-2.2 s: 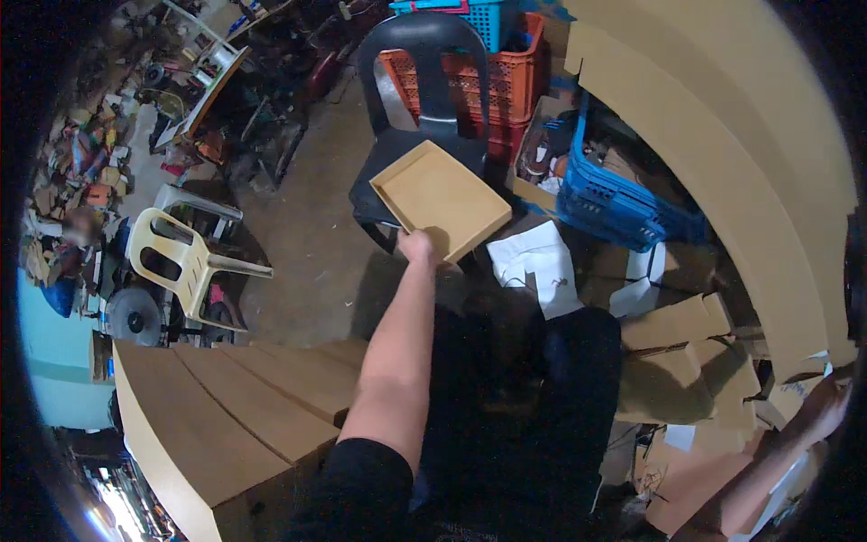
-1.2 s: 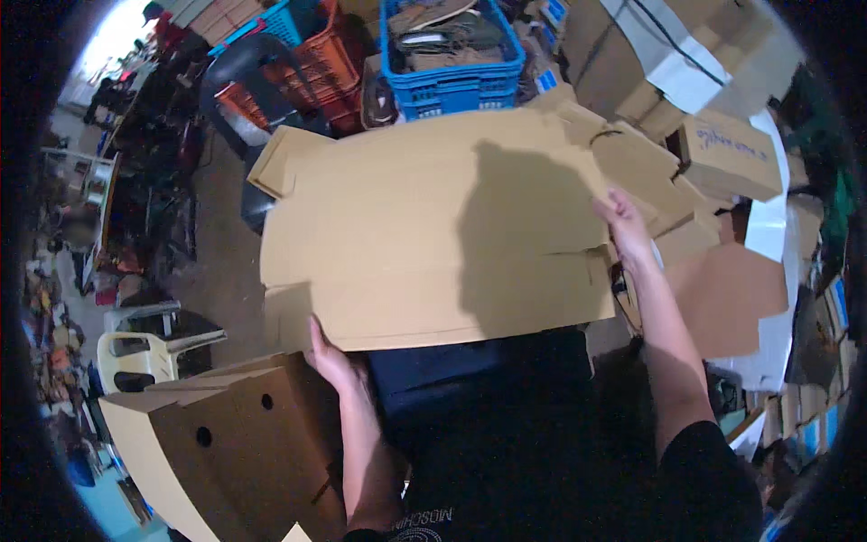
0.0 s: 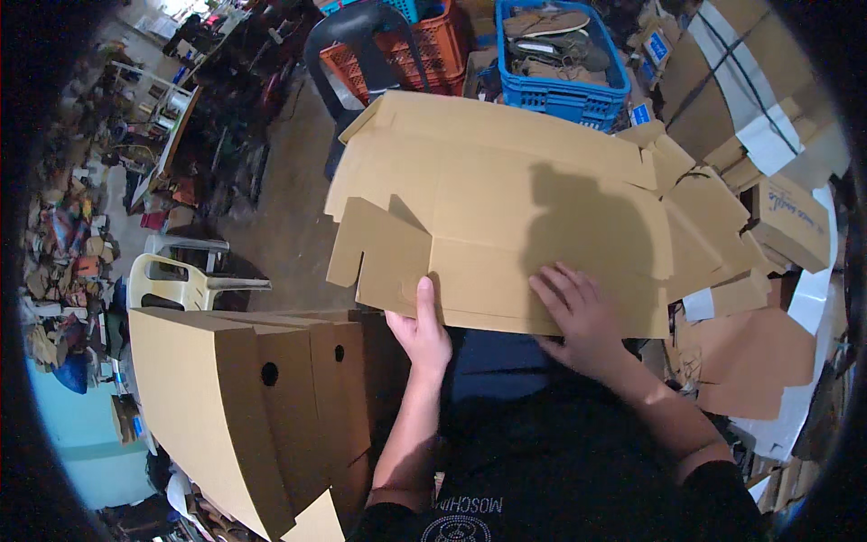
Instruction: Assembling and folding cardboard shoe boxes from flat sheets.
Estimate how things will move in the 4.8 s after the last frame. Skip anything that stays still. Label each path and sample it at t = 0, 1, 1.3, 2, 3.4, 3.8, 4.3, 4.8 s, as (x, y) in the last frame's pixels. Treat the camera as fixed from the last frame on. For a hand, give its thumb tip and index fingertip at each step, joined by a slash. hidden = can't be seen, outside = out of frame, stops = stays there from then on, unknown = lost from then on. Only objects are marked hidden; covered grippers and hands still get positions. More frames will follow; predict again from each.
large die-cut cardboard shoe box blank: (501, 217) (561, 129) (523, 190) (535, 257) (510, 246) (506, 232) stops
left hand: (421, 279)/(408, 264) (344, 166)/(350, 120) (330, 193)/(368, 163) (431, 262)/(422, 265) (479, 271)/(461, 272) (485, 269)/(463, 270) (499, 282)/(477, 277) (486, 283)/(501, 262)
right hand: (545, 335)/(537, 277) (668, 201)/(665, 177) (670, 224)/(662, 202) (647, 243)/(643, 237) (573, 281)/(557, 266) (567, 283)/(548, 265) (554, 279)/(549, 266) (610, 331)/(597, 314)

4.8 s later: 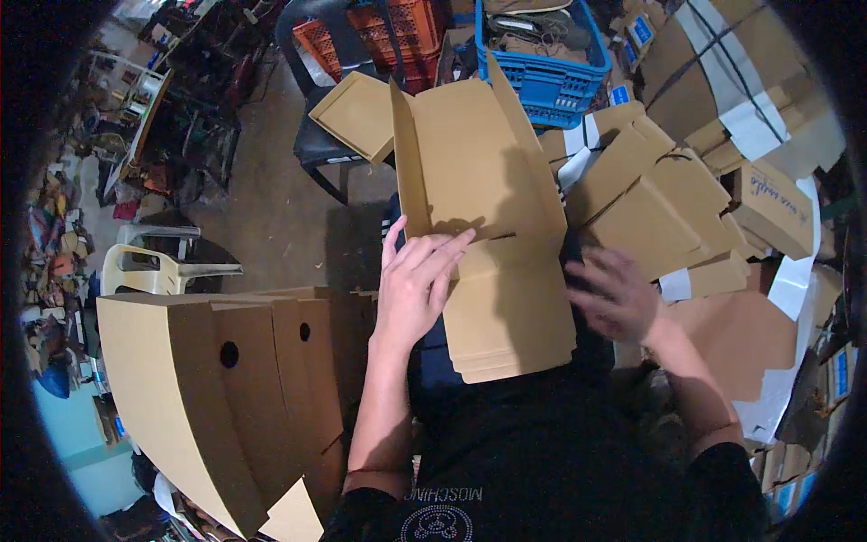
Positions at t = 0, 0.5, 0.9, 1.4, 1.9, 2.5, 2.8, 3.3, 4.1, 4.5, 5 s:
large die-cut cardboard shoe box blank: (478, 203) (480, 188) (471, 180) (486, 179) (415, 117) (394, 111) (390, 107) (415, 108) (422, 114) (422, 119) (420, 122)
left hand: (456, 258)/(472, 236) (496, 309)/(484, 247) (472, 242)/(459, 256) (408, 219)/(409, 209) (458, 229)/(389, 192) (472, 247)/(398, 220) (472, 248)/(401, 217) (482, 241)/(398, 204) (482, 244)/(407, 205) (480, 244)/(403, 206) (476, 236)/(400, 202)
right hand: (587, 309)/(574, 290) (564, 287)/(575, 264) (555, 250)/(571, 214) (563, 276)/(564, 261) (577, 273)/(587, 245) (547, 197)/(551, 188) (549, 195)/(550, 184) (552, 212)/(559, 194) (545, 199)/(553, 191) (575, 181)/(577, 183) (553, 273)/(545, 241)

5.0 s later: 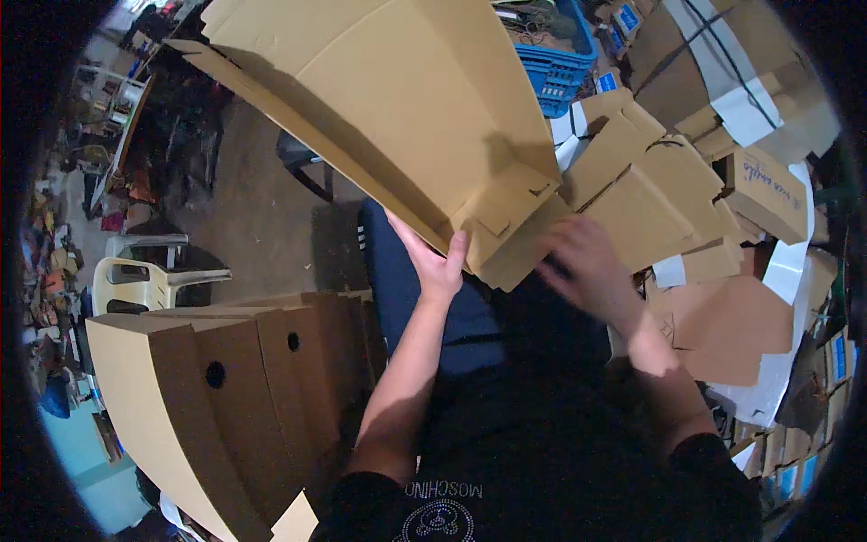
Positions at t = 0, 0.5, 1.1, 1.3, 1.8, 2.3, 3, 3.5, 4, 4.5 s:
large die-cut cardboard shoe box blank: (406, 115) (396, 126) (407, 121) (412, 119) (428, 112) (415, 115) (417, 112) (411, 114) (408, 125) (401, 122)
right hand: (548, 266)/(539, 234) (492, 261)/(482, 242) (492, 265)/(479, 231) (494, 267)/(481, 232) (505, 254)/(487, 243) (492, 250)/(480, 243) (492, 224)/(492, 212) (480, 237)/(477, 230) (636, 204)/(636, 196) (589, 250)/(592, 214)

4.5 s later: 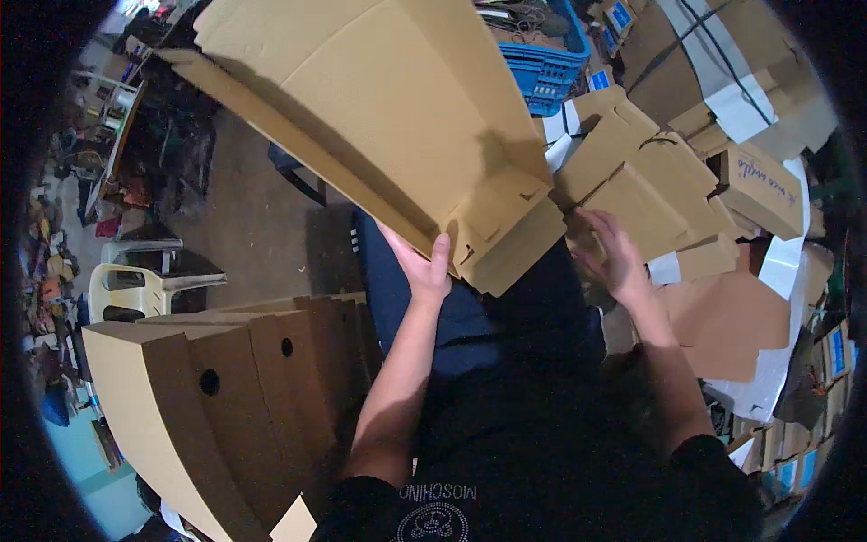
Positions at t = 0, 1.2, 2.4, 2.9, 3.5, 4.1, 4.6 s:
large die-cut cardboard shoe box blank: (393, 122) (380, 117) (349, 351) (365, 391) (370, 398) (376, 404) (378, 406)
left hand: (447, 234)/(379, 205) (518, 247)/(479, 210) (490, 183)/(525, 207) (500, 223)/(518, 226) (508, 230)/(520, 232) (507, 245)/(530, 239) (517, 241)/(526, 242)
right hand: (584, 249)/(586, 212) (584, 161)/(532, 151) (514, 212)/(468, 232) (528, 238)/(500, 260) (508, 256)/(501, 262) (513, 264)/(508, 263) (518, 264)/(512, 267)

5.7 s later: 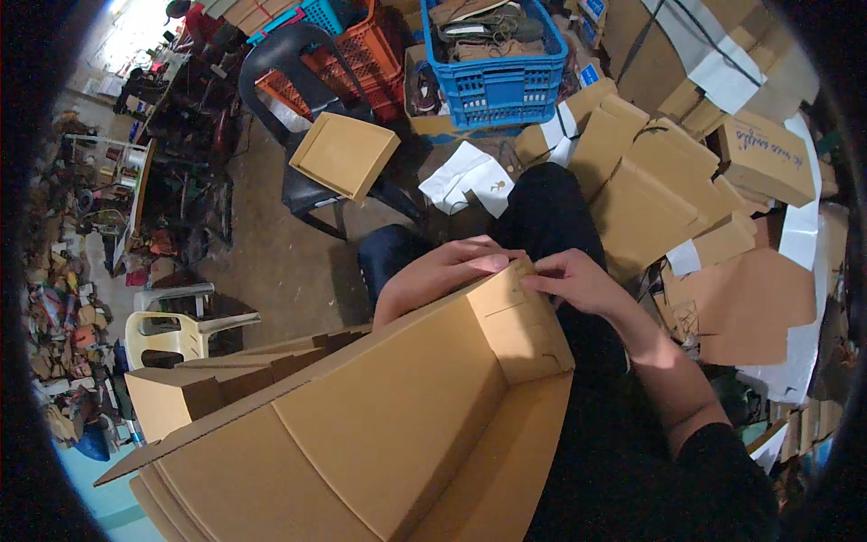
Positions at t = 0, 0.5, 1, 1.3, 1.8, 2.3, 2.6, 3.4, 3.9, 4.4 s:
left hand: (503, 264)/(521, 260) (509, 266)/(523, 262) (512, 263)/(522, 264) (508, 268)/(522, 266) (498, 261)/(519, 263) (491, 266)/(512, 258) (482, 283)/(509, 260) (480, 285)/(508, 262) (477, 280)/(500, 246) (482, 276)/(501, 263)
right hand: (525, 280)/(524, 285) (527, 287)/(538, 280) (524, 282)/(527, 277) (523, 283)/(527, 281) (534, 304)/(532, 296) (555, 364)/(559, 347) (555, 357)/(560, 342) (551, 355)/(555, 337) (546, 352)/(553, 336) (551, 342)/(553, 335)

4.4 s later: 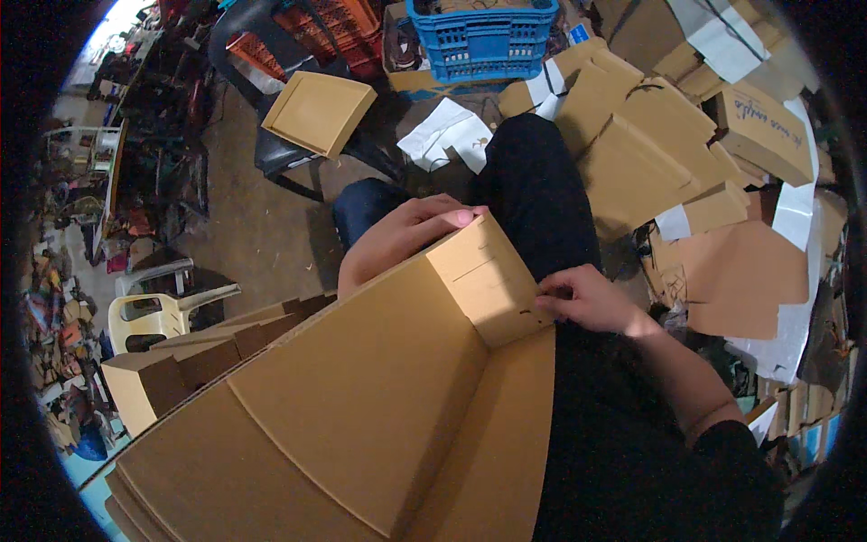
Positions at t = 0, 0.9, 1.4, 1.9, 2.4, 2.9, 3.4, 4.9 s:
left hand: (461, 231)/(482, 217) (467, 220)/(481, 223) (463, 224)/(485, 221) (475, 227)/(485, 229) (467, 230)/(483, 228) (467, 222)/(477, 225) (452, 250)/(480, 212) (452, 220)/(462, 225)
right hand: (536, 302)/(539, 295) (497, 253)/(503, 254) (486, 240)/(499, 236) (488, 243)/(497, 220) (491, 233)/(491, 214) (486, 234)/(490, 212) (496, 257)/(498, 263) (503, 271)/(506, 268)

